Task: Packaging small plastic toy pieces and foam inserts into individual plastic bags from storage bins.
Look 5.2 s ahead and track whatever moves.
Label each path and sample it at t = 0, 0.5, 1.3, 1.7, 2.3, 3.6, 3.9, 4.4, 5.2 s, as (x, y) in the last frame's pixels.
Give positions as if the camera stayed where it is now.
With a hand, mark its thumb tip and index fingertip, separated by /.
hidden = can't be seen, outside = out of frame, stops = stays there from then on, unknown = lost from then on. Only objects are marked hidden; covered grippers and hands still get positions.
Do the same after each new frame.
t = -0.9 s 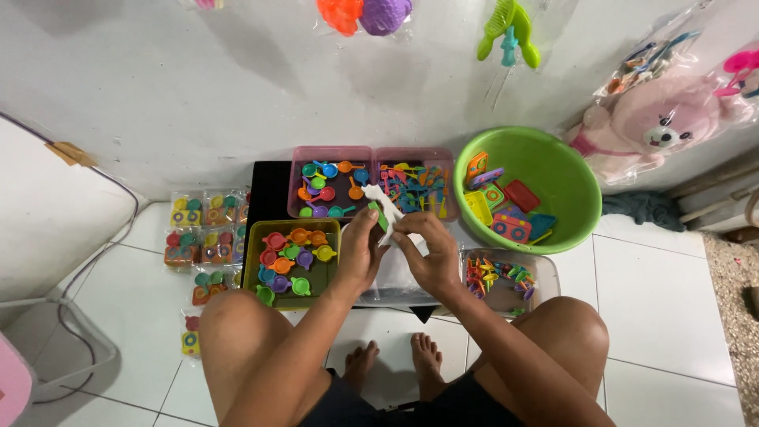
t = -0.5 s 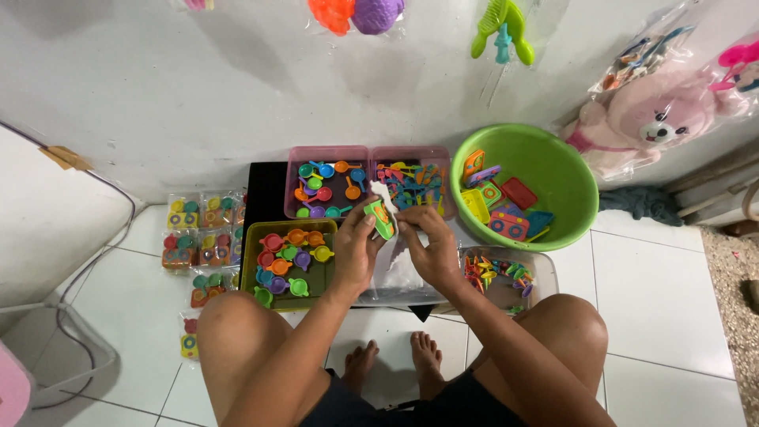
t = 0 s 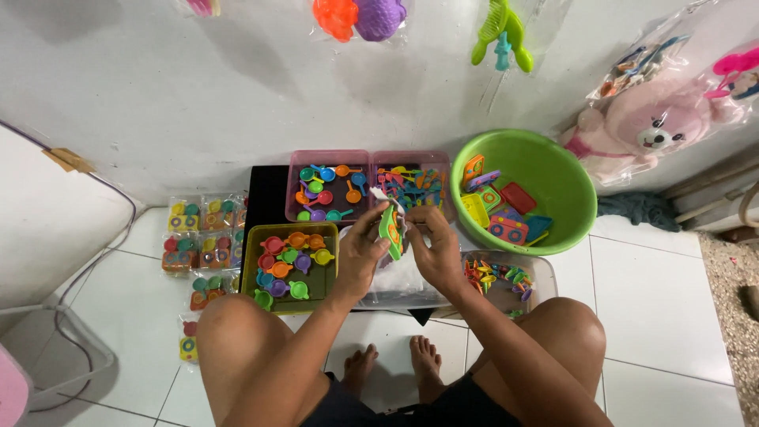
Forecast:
green toy stove with orange burners: (390, 230) (393, 239) (395, 239) (395, 239) (375, 226) (382, 229) (376, 229) (385, 229) (394, 228)
purple and white cloth: (391, 205) (387, 207) (394, 206) (391, 211) (389, 215) (397, 218) (395, 214) (416, 235) (404, 220)
left hand: (393, 242)/(386, 206) (390, 239)/(393, 213) (393, 236)/(397, 218) (393, 233)/(397, 221) (366, 218)/(379, 222) (359, 213)/(378, 212) (351, 215)/(370, 212) (365, 214)/(382, 212) (394, 229)/(384, 205)
right hand: (408, 223)/(405, 219) (411, 225)/(404, 221) (407, 229)/(405, 227) (405, 229)/(400, 229) (395, 234)/(389, 228) (405, 227)/(396, 223) (404, 229)/(394, 226) (437, 211)/(423, 222) (423, 226)/(406, 225)

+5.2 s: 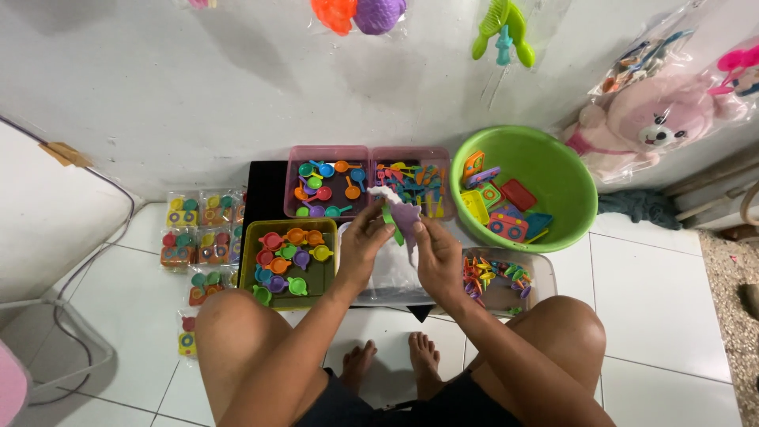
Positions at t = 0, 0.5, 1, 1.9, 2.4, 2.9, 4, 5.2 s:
green toy stove with orange burners: (393, 225) (384, 224) (355, 213) (388, 226) (404, 234) (387, 245) (400, 228) (374, 229)
purple and white cloth: (403, 217) (399, 222) (382, 214) (403, 219) (403, 217) (396, 228) (410, 227) (422, 233)
left hand: (393, 225)/(383, 201) (387, 226)/(374, 202) (346, 203)/(365, 195) (385, 222)/(392, 209) (401, 232)/(396, 218) (383, 217)/(376, 216) (412, 245)/(376, 195) (353, 219)/(370, 210)
right hand: (422, 223)/(405, 222) (422, 228)/(405, 225) (399, 239)/(388, 232) (421, 225)/(406, 226) (422, 222)/(410, 223) (412, 238)/(401, 233) (423, 230)/(412, 229) (454, 203)/(448, 201)

